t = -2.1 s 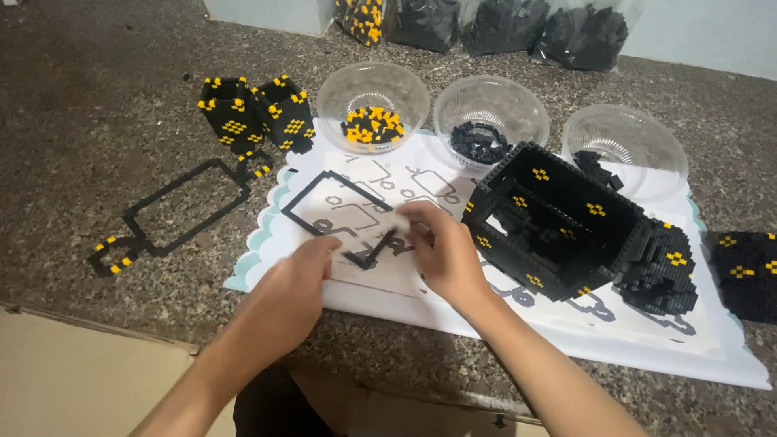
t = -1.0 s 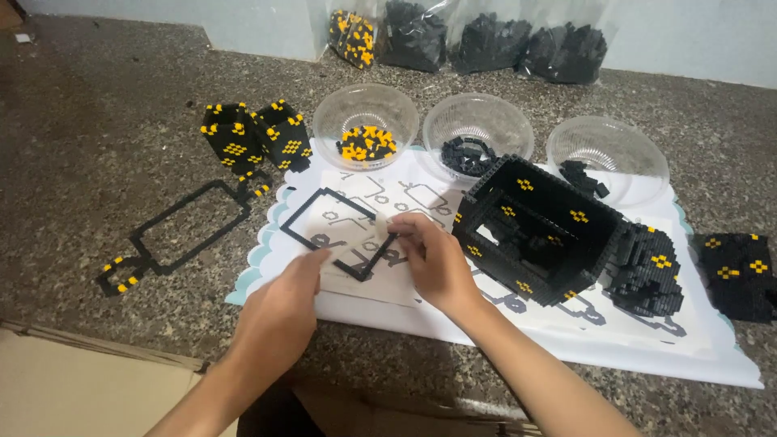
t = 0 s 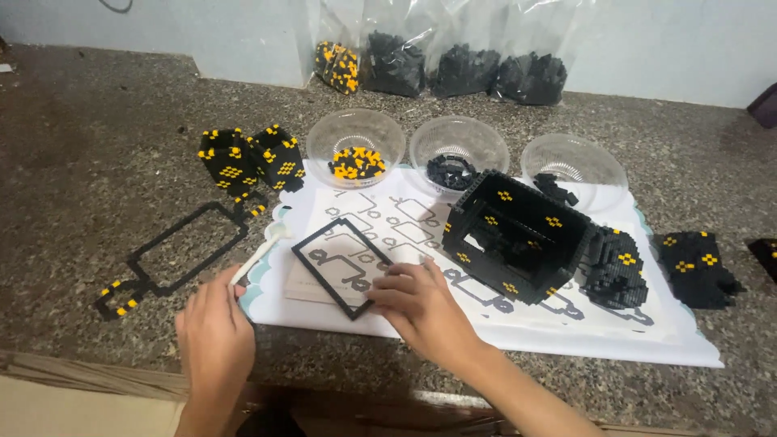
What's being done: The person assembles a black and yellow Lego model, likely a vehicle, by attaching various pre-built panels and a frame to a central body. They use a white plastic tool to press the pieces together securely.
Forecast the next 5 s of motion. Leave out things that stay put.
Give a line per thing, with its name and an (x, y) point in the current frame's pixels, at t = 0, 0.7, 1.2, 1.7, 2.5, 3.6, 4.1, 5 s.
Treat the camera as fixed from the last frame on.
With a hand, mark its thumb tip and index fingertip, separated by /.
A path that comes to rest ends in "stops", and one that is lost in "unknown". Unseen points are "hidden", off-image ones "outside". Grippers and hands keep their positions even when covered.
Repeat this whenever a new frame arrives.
black rectangular brick frame: (346, 267) (367, 286) (536, 140) (588, 107) (547, 150) (536, 202) (531, 210) (518, 220)
white plastic mallet: (257, 255) (256, 275) stops
left hand: (229, 297)/(240, 272) (287, 258)/(293, 239) (453, 123)/(461, 106) (471, 85)/(477, 87) (484, 145)/(477, 144) (489, 189)/(465, 196) (488, 201)/(475, 165) (489, 179)/(492, 182)
right hand: (375, 310)/(367, 298) (407, 345)/(390, 334) (592, 201)/(558, 200) (662, 229)/(661, 198) (580, 259)/(628, 183) (589, 254)/(596, 232) (562, 276)/(617, 202) (458, 281)/(553, 241)

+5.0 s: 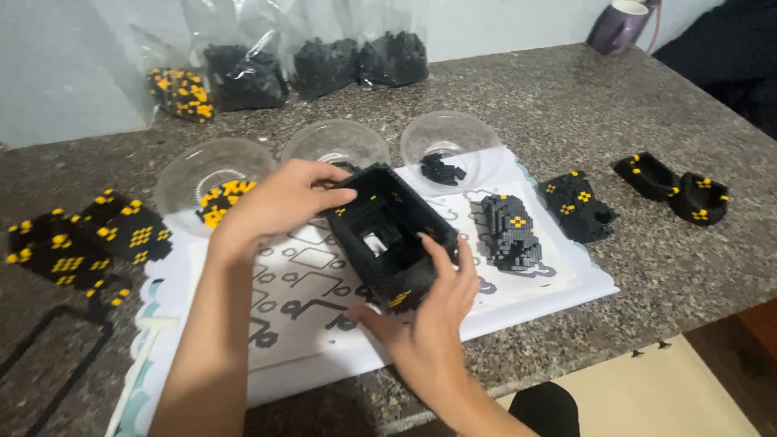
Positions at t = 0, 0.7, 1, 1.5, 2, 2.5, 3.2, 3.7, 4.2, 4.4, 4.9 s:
black rectangular brick frame: (395, 225) (394, 241) (383, 237) (380, 234) (379, 242) (375, 234) (376, 242) (383, 250) (380, 243) stops
black and yellow brick box body: (392, 243) (393, 259) (389, 260) (388, 256) (385, 260) (386, 257) (385, 262) stops
left hand: (352, 191)/(361, 190) (402, 195)/(416, 193) (413, 203)/(430, 200) (322, 194)/(331, 175) (329, 248)/(320, 210) (168, 381)/(122, 353) (259, 359)/(241, 313) (333, 306)/(340, 283) (328, 302)/(335, 281) (326, 301)/(333, 284) (320, 298)/(327, 276)
right hand: (355, 308)/(432, 238) (329, 351)/(451, 294) (336, 348)/(456, 255) (349, 328)/(460, 225) (390, 296)/(434, 224) (397, 283)/(424, 231) (409, 271)/(417, 265) (415, 274)/(427, 263) (425, 276)/(423, 259) (426, 284)/(423, 252) (403, 312)/(427, 226)

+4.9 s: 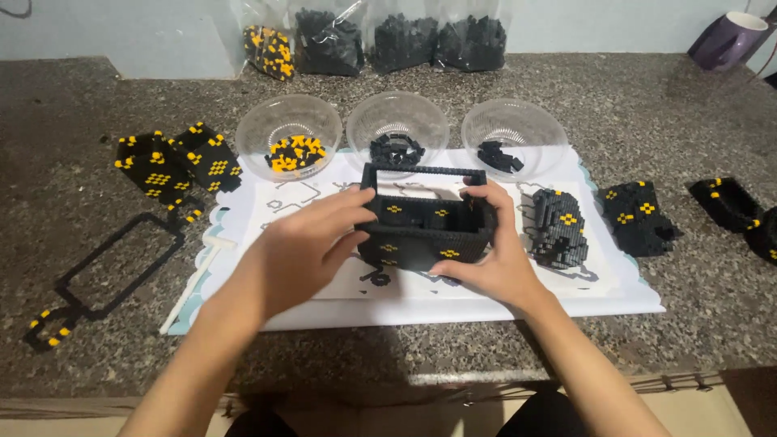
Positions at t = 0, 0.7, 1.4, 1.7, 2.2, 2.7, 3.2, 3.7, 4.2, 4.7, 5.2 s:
black rectangular brick frame: (427, 202) (469, 174) (456, 183) (454, 183) (454, 187) (453, 186) (456, 189) (452, 187) (450, 188) (448, 185) (453, 180)
black and yellow brick box body: (425, 227) (463, 200) (451, 210) (451, 211) (450, 214) (449, 214) (451, 215) (447, 215) (448, 209) stops
white plastic mallet: (194, 280) (194, 280) (194, 280) hidden hidden hidden hidden hidden hidden (201, 261) (449, 232)
left hand: (363, 236)/(372, 218) (200, 298)/(189, 266) (404, 212)/(424, 196) (405, 214)/(426, 205) (403, 216)/(427, 205) (405, 221)/(427, 210) (409, 215)/(428, 210) (402, 208)/(423, 210) (334, 200)/(346, 169) (181, 302)/(182, 282) (379, 295)/(412, 259)
right hand: (434, 272)/(473, 196) (455, 239)/(514, 180) (448, 252)/(504, 190) (449, 254)/(505, 185) (458, 238)/(490, 188) (463, 234)/(487, 191) (455, 248)/(495, 188) (460, 248)/(505, 182) (455, 246)/(499, 183) (449, 242)/(495, 181) (455, 244)/(500, 184)

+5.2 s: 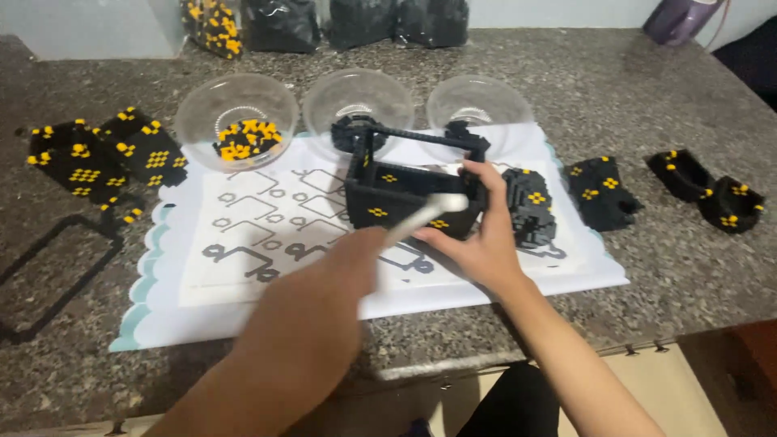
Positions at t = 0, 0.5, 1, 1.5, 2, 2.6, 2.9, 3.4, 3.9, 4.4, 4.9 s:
white plastic mallet: (413, 222) (476, 203) (478, 199) (453, 219) (423, 217) (394, 210) (368, 198) (342, 186) (320, 182) (321, 168) (344, 149)
left hand: (342, 294)/(377, 252) (404, 267)/(430, 232) (397, 264)/(435, 224) (386, 260)/(414, 227) (360, 260)/(387, 250) (334, 250)/(368, 214) (311, 248)/(348, 241) (279, 255)/(327, 236) (270, 238)/(307, 209) (278, 205)/(300, 183) (290, 186)/(303, 168)

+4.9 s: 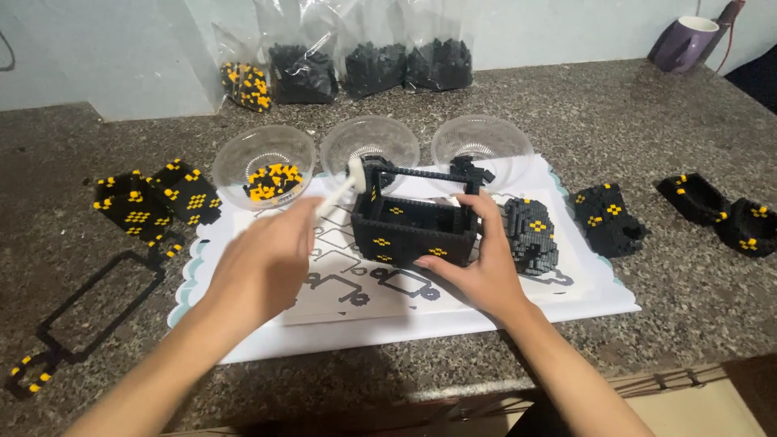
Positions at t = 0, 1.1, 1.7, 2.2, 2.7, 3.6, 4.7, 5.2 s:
black rectangular brick frame: (415, 199) (417, 201) (418, 200) (420, 205) (393, 227) stops
black and yellow brick box body: (414, 226) (415, 226) (416, 225) (416, 226) (394, 251) stops
white plastic mallet: (338, 194) (344, 147) (358, 161) (334, 164) (286, 228) (223, 212) (292, 264) (290, 253)
left hand: (301, 224)/(314, 208) (317, 183)/(333, 162) (324, 186)/(342, 172) (310, 202)/(325, 185) (311, 243)/(332, 282) (242, 232)/(254, 269) (263, 294)/(268, 312) (260, 273)/(266, 289)
right hand: (423, 265)/(464, 200) (423, 262)/(464, 199) (422, 264)/(463, 199) (412, 267)/(500, 187) (378, 313)/(462, 254) (400, 293)/(447, 197) (403, 284)/(433, 198) (403, 285)/(436, 197)

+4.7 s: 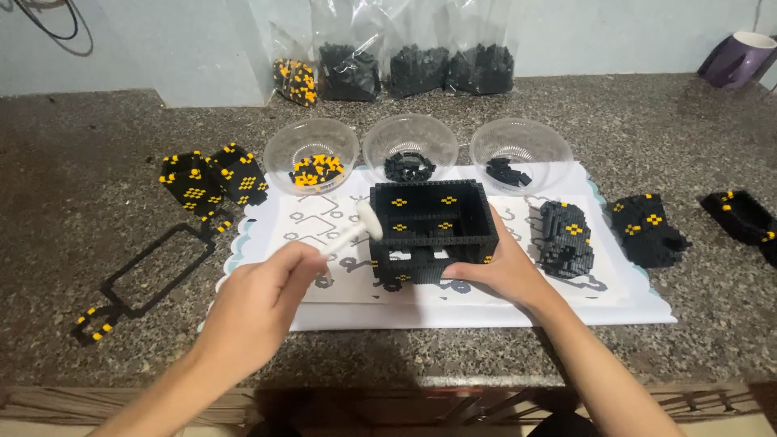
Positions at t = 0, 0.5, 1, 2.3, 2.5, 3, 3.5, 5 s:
black rectangular brick frame: (433, 212) (432, 211) (425, 221) (436, 199) (434, 199) (435, 200) (413, 217) (371, 175)
black and yellow brick box body: (431, 235) (431, 234) (422, 241) (437, 231) (434, 231) (433, 233) (412, 236) (374, 209)
white plastic mallet: (344, 239) (342, 229) (334, 215) (404, 164) (429, 158) (466, 163) (303, 209) (271, 246)
left hand: (317, 263)/(318, 281) (315, 244)/(318, 260) (317, 206)/(322, 222) (391, 156)/(396, 161) (413, 155)/(415, 163) (449, 162)/(451, 169) (282, 228)/(290, 217) (259, 268)/(262, 246)
right hand: (442, 269)/(474, 192) (442, 270)/(477, 192) (430, 289)/(493, 192) (470, 229)/(469, 210) (471, 232)/(473, 211) (466, 231)/(468, 210) (430, 259)/(462, 199) (408, 184)/(399, 186)

